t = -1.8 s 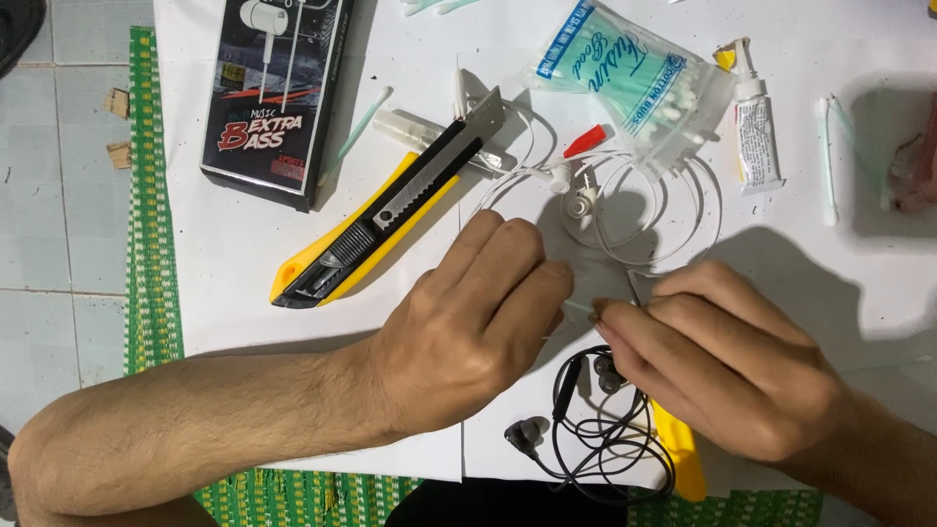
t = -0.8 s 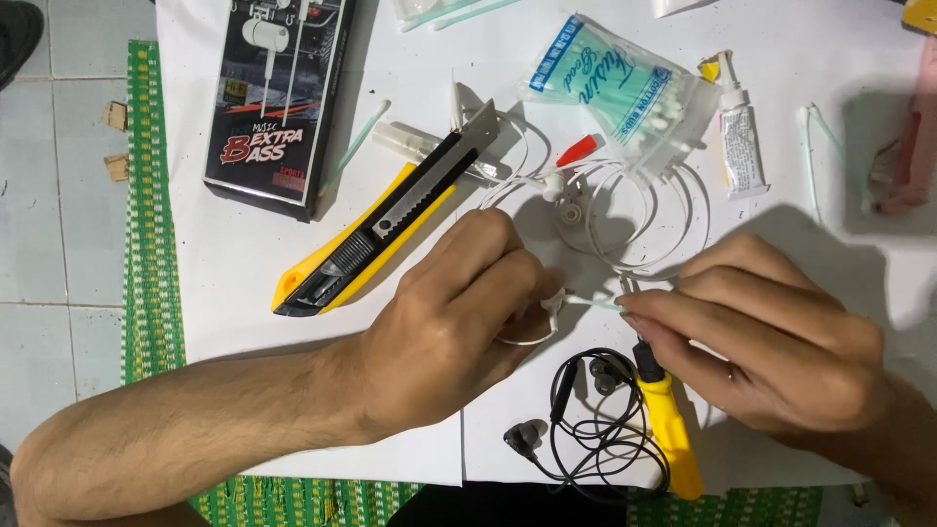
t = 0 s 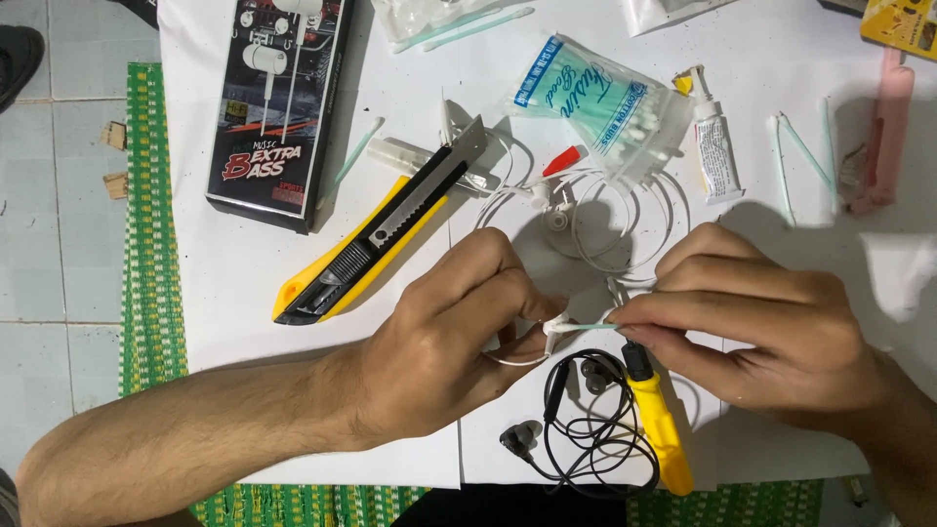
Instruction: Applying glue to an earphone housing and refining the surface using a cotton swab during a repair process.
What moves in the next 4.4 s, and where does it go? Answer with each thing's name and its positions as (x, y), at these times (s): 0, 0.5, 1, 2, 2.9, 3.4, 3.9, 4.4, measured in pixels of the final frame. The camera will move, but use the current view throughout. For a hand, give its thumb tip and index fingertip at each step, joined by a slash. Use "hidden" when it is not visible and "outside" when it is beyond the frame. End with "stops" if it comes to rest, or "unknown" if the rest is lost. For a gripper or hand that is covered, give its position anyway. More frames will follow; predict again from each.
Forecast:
mint green cotton swab: (584, 326) (576, 321) (574, 317) (569, 318) (571, 320) (563, 323) (564, 319) (572, 322)
left hand: (552, 330)/(534, 331) (552, 328)/(545, 314) (543, 321)/(540, 313) (544, 321)/(541, 313) (541, 320)/(536, 315) (538, 320)/(533, 315) (538, 316)/(535, 309) (547, 336)/(557, 306)
right hand: (638, 346)/(627, 315) (622, 343)/(614, 315) (622, 336)/(610, 306) (615, 337)/(604, 310) (622, 340)/(613, 314) (612, 341)/(601, 318) (603, 341)/(595, 323) (614, 340)/(606, 318)

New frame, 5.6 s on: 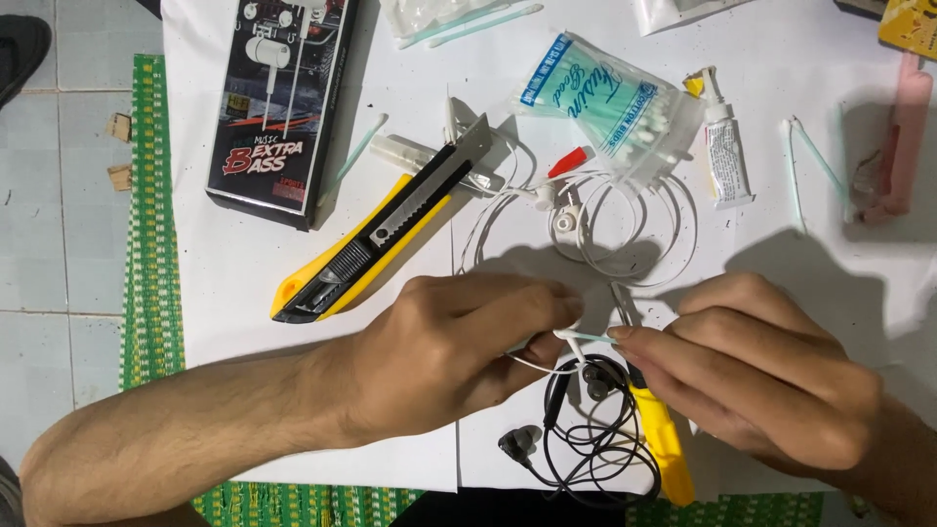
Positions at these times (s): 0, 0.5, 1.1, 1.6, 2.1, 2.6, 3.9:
left hand: (550, 344)/(565, 317) (569, 323)/(537, 331) (565, 312)/(537, 322) (563, 311)/(535, 322) (564, 311)/(538, 321) (569, 315)/(539, 328) (571, 323)/(539, 337)
right hand: (636, 358)/(628, 335) (628, 358)/(616, 332) (619, 358)/(612, 334) (616, 350)/(615, 334) (611, 347)/(606, 333) (605, 342)/(605, 334) (612, 344)/(618, 332)

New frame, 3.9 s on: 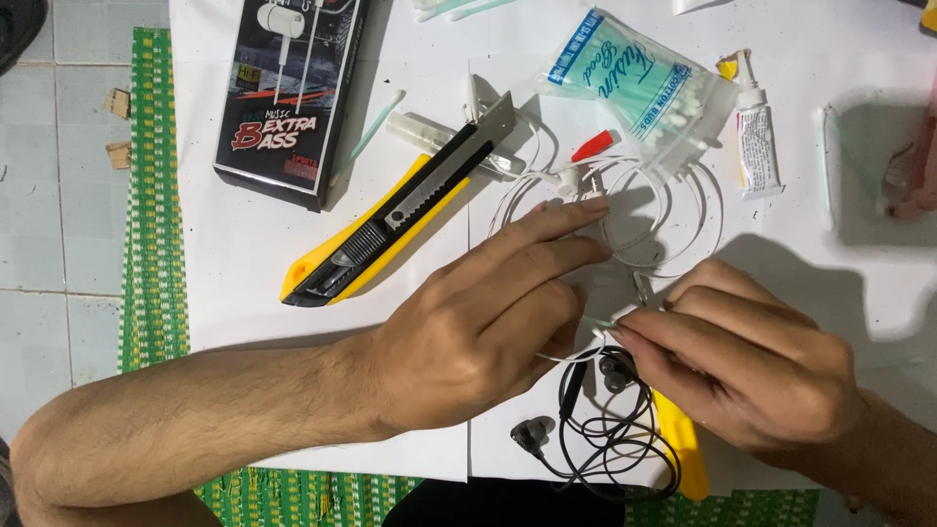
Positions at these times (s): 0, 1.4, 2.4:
mint green cotton swab: (599, 324) (626, 320) (606, 326)
left hand: (592, 313)/(559, 327) (602, 351)/(575, 338) (591, 343)/(570, 334)
right hand: (629, 336)/(638, 323) (674, 346)/(669, 307) (646, 350)/(642, 320)

